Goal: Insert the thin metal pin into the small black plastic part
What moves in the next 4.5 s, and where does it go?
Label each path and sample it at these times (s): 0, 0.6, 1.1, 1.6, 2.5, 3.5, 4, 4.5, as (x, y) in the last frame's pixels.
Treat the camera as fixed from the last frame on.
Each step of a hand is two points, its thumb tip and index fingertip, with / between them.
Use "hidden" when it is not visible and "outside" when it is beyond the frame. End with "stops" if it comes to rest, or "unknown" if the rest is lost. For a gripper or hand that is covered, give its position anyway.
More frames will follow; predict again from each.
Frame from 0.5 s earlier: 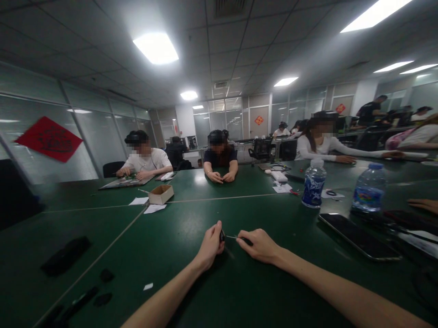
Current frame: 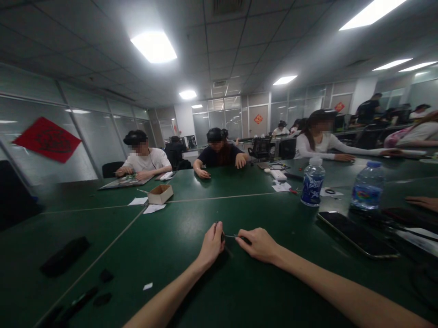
thin metal pin tool with black handle: (241, 238) (241, 237) (249, 224) (244, 230) (243, 237) stops
left hand: (222, 222)/(224, 234) (222, 222)/(223, 233) (232, 229)/(232, 240) (224, 223)/(227, 236) (221, 222)/(225, 234) (235, 232)/(233, 238) (230, 230)/(229, 235) (227, 229)/(224, 232)
right hand: (237, 239)/(239, 242) (237, 237)/(239, 241) (243, 221)/(243, 228) (240, 229)/(241, 234) (238, 237)/(240, 242) (241, 230)/(242, 235) (240, 231)/(242, 238) (240, 233)/(243, 240)

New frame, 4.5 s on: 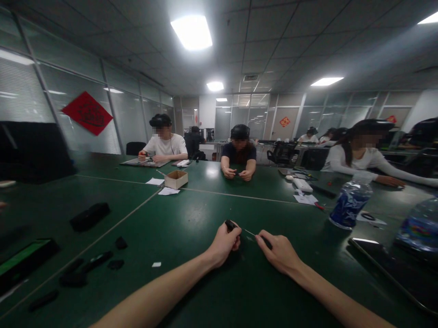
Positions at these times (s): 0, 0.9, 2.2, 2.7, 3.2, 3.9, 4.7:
thin metal pin tool with black handle: (261, 239) (263, 239) (262, 248) (262, 242) stops
left hand: (242, 228)/(238, 230) (245, 228)/(240, 231) (243, 238)/(238, 232) (243, 236)/(238, 230) stops
right hand: (256, 235)/(257, 244) (259, 237)/(257, 243) (258, 249)/(255, 252) (257, 241)/(255, 245) stops

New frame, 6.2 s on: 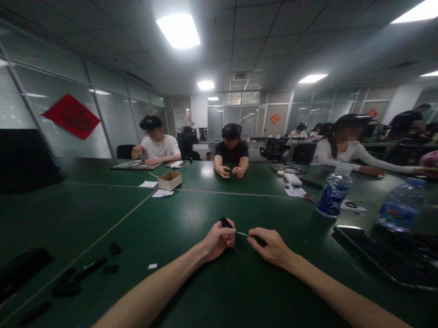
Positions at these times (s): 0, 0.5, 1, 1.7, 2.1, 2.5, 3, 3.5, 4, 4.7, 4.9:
small black plastic part: (226, 224) (227, 226) (229, 227) (234, 233) stops
thin metal pin tool with black handle: (254, 238) (254, 241) (255, 238) (253, 252) (249, 253) (251, 255) (254, 258) (255, 259) (254, 252) stops
left hand: (236, 232)/(232, 229) (235, 238)/(233, 231) (237, 239)/(234, 231) (247, 248)/(239, 237) (247, 252)/(240, 238) (248, 254)/(240, 238) (247, 254)/(240, 238) (247, 252)/(240, 238) (245, 249)/(240, 237) (249, 248)/(240, 236) (249, 247)/(240, 236)
right hand: (249, 239)/(247, 239) (249, 243)/(247, 243) (249, 240)/(249, 239) (249, 249)/(243, 246) (248, 251)/(243, 248) (252, 251)/(245, 252) (253, 253)/(245, 252) (252, 253)/(246, 254) (249, 250)/(244, 246) stops

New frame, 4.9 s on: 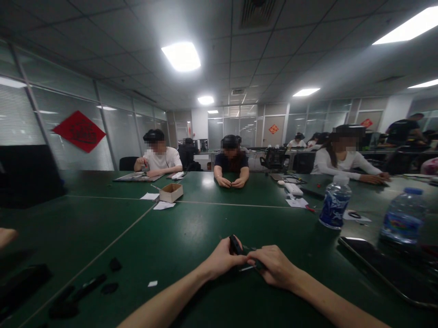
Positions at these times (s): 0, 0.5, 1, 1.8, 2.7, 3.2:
thin metal pin tool with black handle: (257, 265) (257, 263) (259, 264) (258, 272) (261, 260) (257, 252)
left hand: (252, 261)/(243, 249) (251, 260)/(242, 249) (252, 260)/(243, 248) (251, 265)/(243, 250) (246, 253)/(237, 243) (231, 229)/(233, 241)
right hand: (255, 262)/(248, 262) (254, 261)/(247, 259) (255, 261)/(248, 259) (254, 265)/(246, 264) (255, 261)/(251, 257) (254, 253)/(250, 253)

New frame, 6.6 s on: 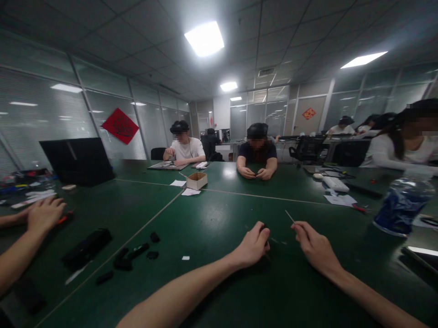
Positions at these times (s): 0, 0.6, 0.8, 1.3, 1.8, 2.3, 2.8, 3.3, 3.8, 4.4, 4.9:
small black plastic part: (264, 233) (256, 229) (256, 230) (257, 230) (257, 229) (256, 229) (256, 228) (259, 227) (268, 233) stops
thin metal pin tool with black handle: (297, 225) (286, 243) (285, 244) (283, 245) (283, 245) (283, 244) (284, 243) (287, 241) (288, 246) stops
left hand: (269, 228)/(269, 236) (254, 215)/(258, 227) (254, 215)/(259, 227) (254, 216)/(259, 228) (255, 216)/(260, 228) (255, 215)/(259, 227) (254, 217)/(260, 225) (260, 219)/(260, 225) (278, 242)/(269, 236) (280, 246)/(270, 233) (281, 246)/(271, 236)
right hand: (293, 229)/(288, 231) (281, 243)/(276, 243) (280, 245)/(274, 244) (280, 248)/(272, 243) (279, 249)/(273, 243) (280, 246)/(273, 243) (281, 243)/(276, 242) (282, 241)/(280, 240) (279, 248)/(281, 246) stops

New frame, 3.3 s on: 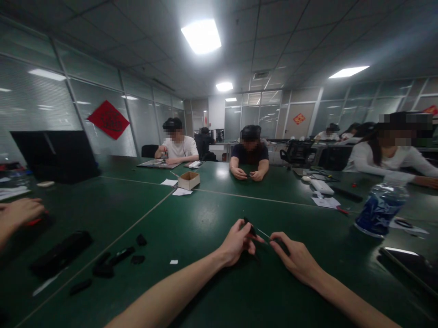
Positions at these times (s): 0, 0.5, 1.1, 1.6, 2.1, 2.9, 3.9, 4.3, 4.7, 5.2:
small black plastic part: (250, 228) (258, 235) (259, 236) (260, 236) (265, 244) (267, 242) (268, 245) stops
left hand: (251, 221)/(251, 227) (268, 243)/(260, 237) (270, 247)/(260, 235) (271, 248)/(261, 237) (277, 259)/(266, 249) (265, 254)/(269, 252) (265, 259)/(273, 253) (268, 261)/(271, 252) stops
right hand: (271, 242)/(269, 241) (269, 250)/(271, 247) (269, 251)/(268, 250) (270, 248)/(269, 247) (272, 251)/(265, 246) (273, 244)/(269, 244) (271, 246)/(269, 250) (271, 249)/(270, 253) (272, 249)/(268, 250) (270, 250)/(269, 255)

